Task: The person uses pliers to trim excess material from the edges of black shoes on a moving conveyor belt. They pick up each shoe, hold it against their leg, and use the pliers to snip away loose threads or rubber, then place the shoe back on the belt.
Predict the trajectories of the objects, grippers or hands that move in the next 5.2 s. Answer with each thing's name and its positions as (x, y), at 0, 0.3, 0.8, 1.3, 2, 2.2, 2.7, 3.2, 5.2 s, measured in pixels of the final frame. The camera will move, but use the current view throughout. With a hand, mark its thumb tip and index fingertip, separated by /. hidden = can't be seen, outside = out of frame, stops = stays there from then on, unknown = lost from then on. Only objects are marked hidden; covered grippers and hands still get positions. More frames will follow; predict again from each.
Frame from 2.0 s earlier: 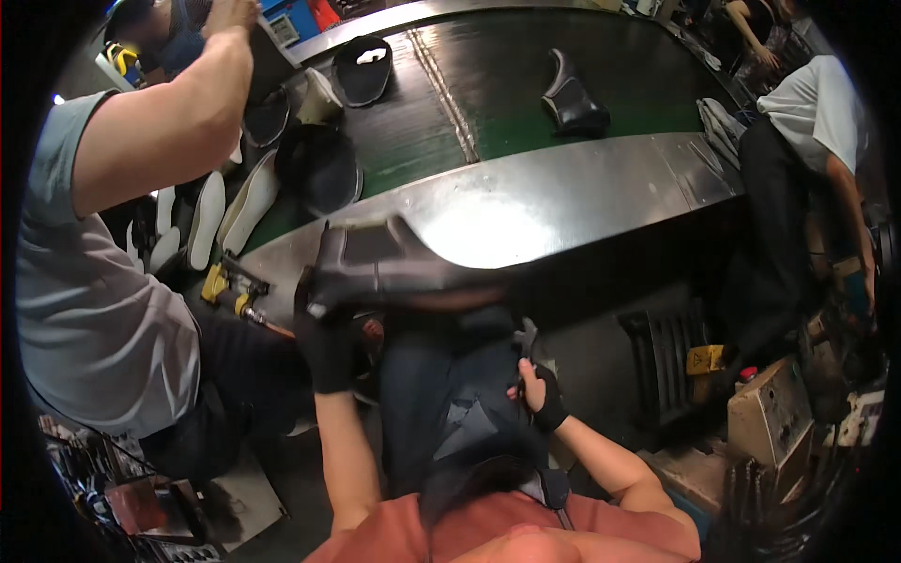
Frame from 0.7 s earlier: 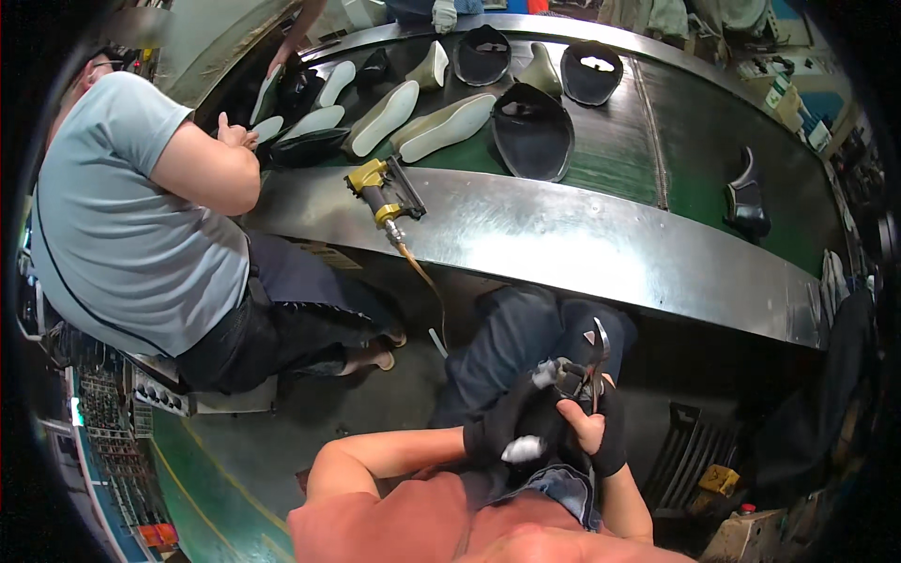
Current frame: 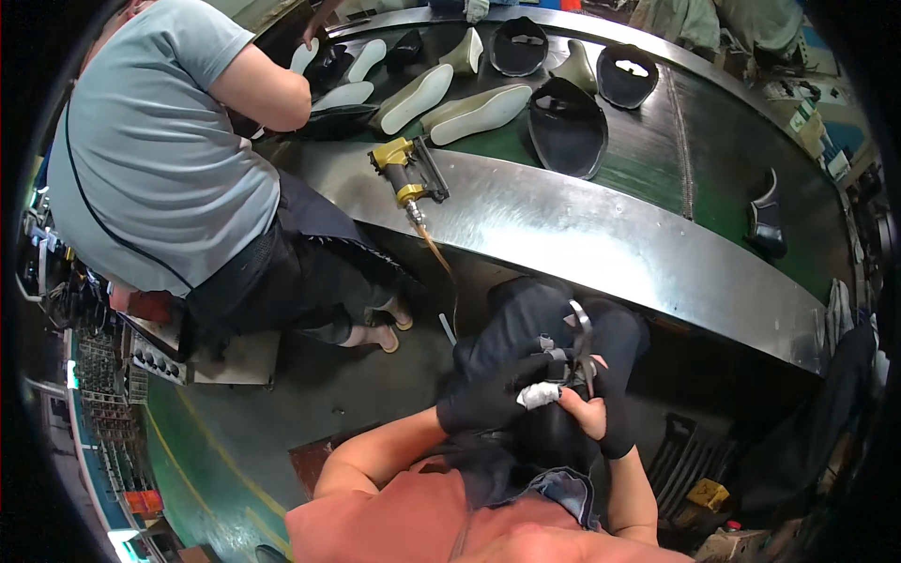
metal lasting pliers: (581, 345) (568, 364) (558, 364) (552, 375) (575, 372) (571, 386) (578, 384) (566, 438) (597, 395)
black ankle boot on a last: (549, 415) (538, 426) (534, 426) (536, 421) (539, 419) (536, 421) (538, 422) (532, 429) (587, 372)
left hand: (550, 390)/(562, 359) (539, 405)/(550, 389) (540, 394)/(550, 379) (530, 420)/(544, 398) (544, 407)/(547, 388) (535, 435)/(536, 408) (531, 444)/(534, 406) (538, 394)/(546, 383) (563, 408)/(554, 370)
right hand: (555, 395)/(567, 366) (539, 417)/(553, 386) (539, 407)/(552, 384) (535, 424)/(546, 386) (538, 417)/(554, 389) (536, 435)/(556, 390) (545, 438)/(554, 398) (536, 469)/(563, 421) (614, 412)/(625, 418)

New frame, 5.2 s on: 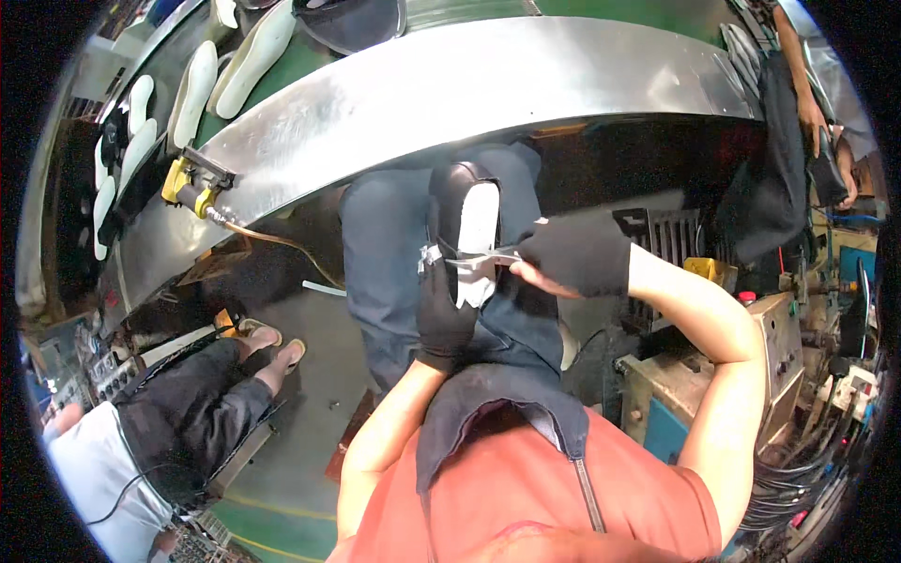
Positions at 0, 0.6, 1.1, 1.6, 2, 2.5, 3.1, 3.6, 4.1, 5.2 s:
metal lasting pliers: (490, 258) (486, 250) (492, 267) (512, 242) (596, 273) (510, 277) (498, 267) (483, 275) (451, 323) (540, 248)
black ankle boot on a last: (469, 236) (453, 234) (464, 233) (469, 233) (390, 301) (485, 226) (477, 210) (454, 226) (473, 208) (382, 23)
left hand: (475, 285)/(438, 253) (441, 245)/(410, 219) (461, 305)/(427, 268) (479, 295)/(443, 269) (390, 336)/(341, 274) (475, 289)/(441, 246) (468, 265)/(437, 230) (418, 224)/(435, 223) (466, 244)/(462, 219) outside/(389, 9)
right hand: (519, 267)/(542, 262) (508, 255)/(524, 238) (505, 282)/(513, 276) (514, 268)/(526, 275) (596, 297)/(597, 316) (522, 293)/(533, 298) (517, 277)/(531, 264) (505, 283)/(527, 280) (501, 306)/(516, 280) (541, 250)/(529, 282)

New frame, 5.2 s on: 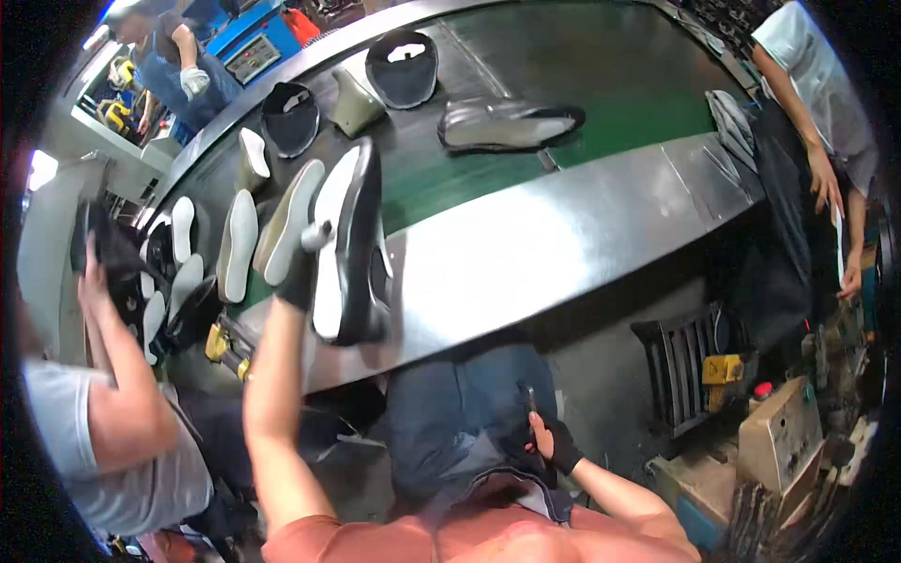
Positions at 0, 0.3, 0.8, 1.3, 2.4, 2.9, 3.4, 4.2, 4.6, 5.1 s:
metal lasting pliers: (532, 408) hidden hidden hidden (498, 408) (435, 427) (428, 465) (418, 460) (415, 473) (413, 471)
black ankle boot on a last: (352, 242) (410, 140) (383, 181) stops
black ankle boot on a last: (507, 125) (507, 125) (510, 135) (496, 149) (386, 476) (442, 492) (421, 504) (422, 501) (417, 511) (414, 509)
left hand: (323, 230)/(354, 227) (427, 163)/(406, 129) (494, 139)/(470, 129) (470, 160)/(446, 146) (418, 506)/(386, 466) (432, 528)/(418, 491) (399, 513)/(405, 489) (414, 482)/(422, 472) (399, 513)/(408, 498) (412, 500)/(415, 487)
right hand: (531, 413)/(525, 437) (522, 401)/(521, 395) (529, 406)/(523, 412) (533, 405)/(531, 430) (503, 441)/(492, 443) (437, 476)/(436, 449) (422, 518)/(416, 476) (414, 493)/(415, 480) (407, 518)/(411, 482) (408, 510)/(416, 492)

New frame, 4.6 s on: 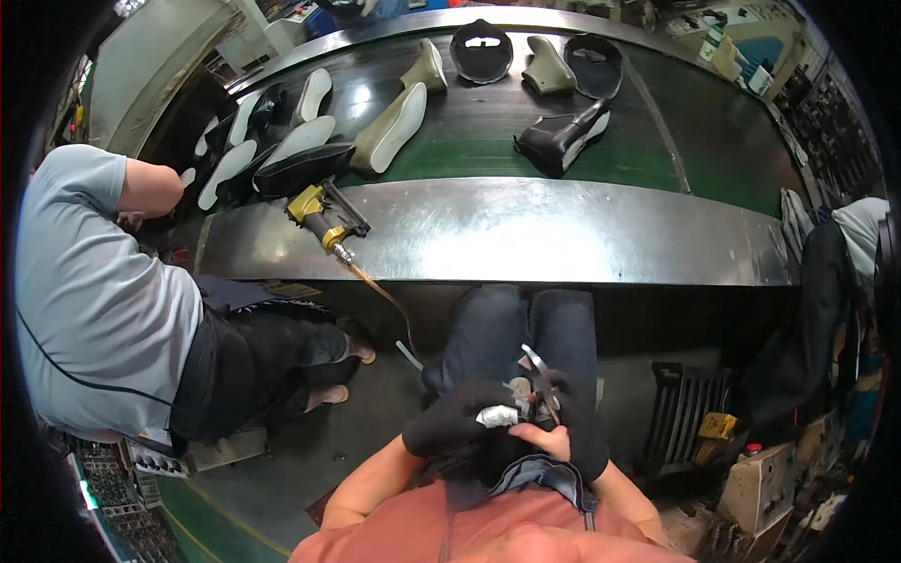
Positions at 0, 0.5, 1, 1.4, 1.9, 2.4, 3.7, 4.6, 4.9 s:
metal lasting pliers: (542, 380) (531, 382) (536, 410) (545, 452) (573, 332) (563, 369) (575, 371) stops
black ankle boot on a last: (514, 429) (502, 431) (503, 439) (509, 440) (528, 370) (537, 369) (542, 365) (542, 365) (543, 376)
left hand: (511, 421)/(523, 407) (520, 413)/(530, 398) (503, 456)/(508, 418) (510, 422)/(508, 394) (504, 350)/(506, 336) (539, 397)/(513, 360) (346, 330)/(349, 327) (378, 364)/(380, 351) (525, 436)/(502, 408)
right hand: (512, 430)/(526, 393) (511, 423)/(520, 408) (503, 460)/(525, 409) (519, 479)/(541, 437) (541, 373)/(561, 342) (578, 381)/(583, 385) (584, 388)/(583, 391) (582, 387)/(578, 384) (588, 391)/(588, 390)

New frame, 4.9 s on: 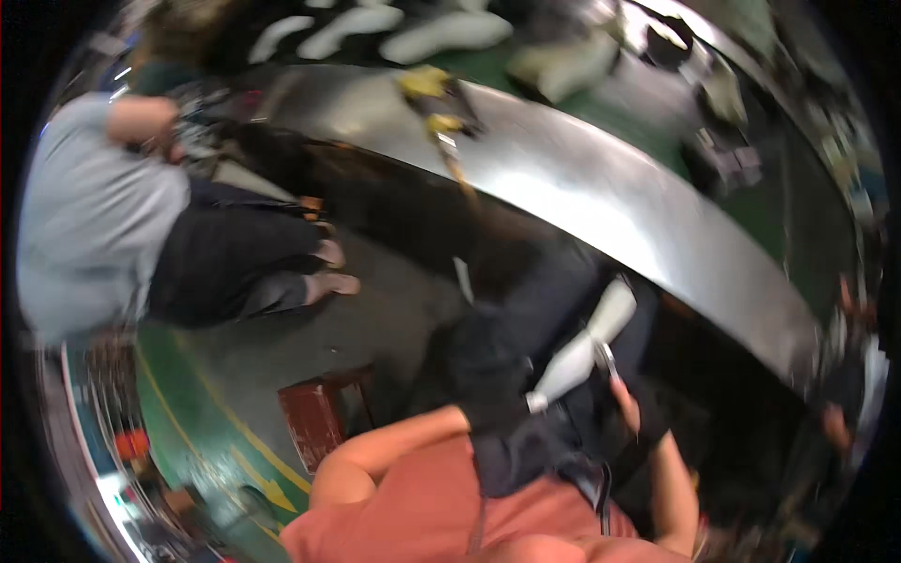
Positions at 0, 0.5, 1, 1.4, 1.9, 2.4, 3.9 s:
metal lasting pliers: (607, 362) (574, 387) (578, 390) (545, 405) (635, 416) (613, 395) (613, 355)
black ankle boot on a last: (580, 352) (582, 341) (581, 340) (577, 339) (552, 357) (601, 342) (598, 336)
left hand: (543, 404)/(531, 365) (539, 349)/(554, 352) (551, 366)/(548, 349) (552, 394)/(548, 371) (550, 365)/(550, 312) (573, 373)/(573, 328) (590, 325)/(591, 303)
right hand: (613, 386)/(611, 385) (588, 404)/(595, 411) (588, 408)/(598, 412) (563, 427)/(579, 420) (635, 436)/(632, 446) (617, 418)/(608, 410) (622, 374)/(627, 378)

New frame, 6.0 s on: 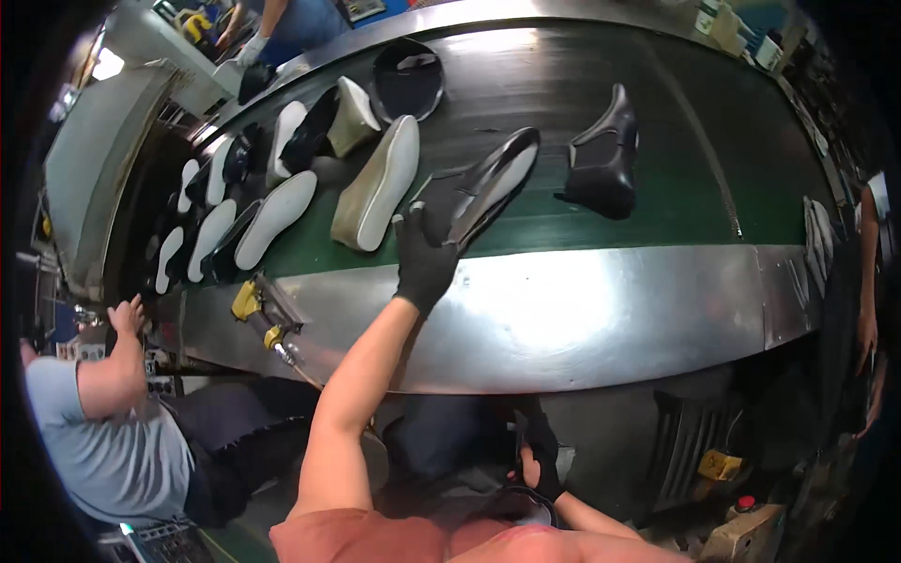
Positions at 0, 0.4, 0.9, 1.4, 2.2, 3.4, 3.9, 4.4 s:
metal lasting pliers: (518, 439) (514, 447) (544, 447) (450, 498) (451, 506) (509, 464) (488, 477) (489, 485)
black ankle boot on a last: (476, 190) (476, 195) (376, 469) (428, 548) (434, 549) (459, 477) (467, 484) (468, 476)
left hand: (451, 239)/(421, 206) (445, 204)/(424, 185) (366, 469)/(338, 434) outside/(416, 526) (433, 522)/(443, 509) (447, 472)/(433, 444) (452, 503)/(449, 476) (470, 471)/(449, 443)
right hand: (526, 443)/(517, 437) (520, 449)/(513, 444) (538, 473)/(520, 468) (434, 544)/(442, 508) (428, 540)/(438, 512) (493, 489)/(504, 481) (504, 492)/(528, 487) (504, 494)/(528, 493)

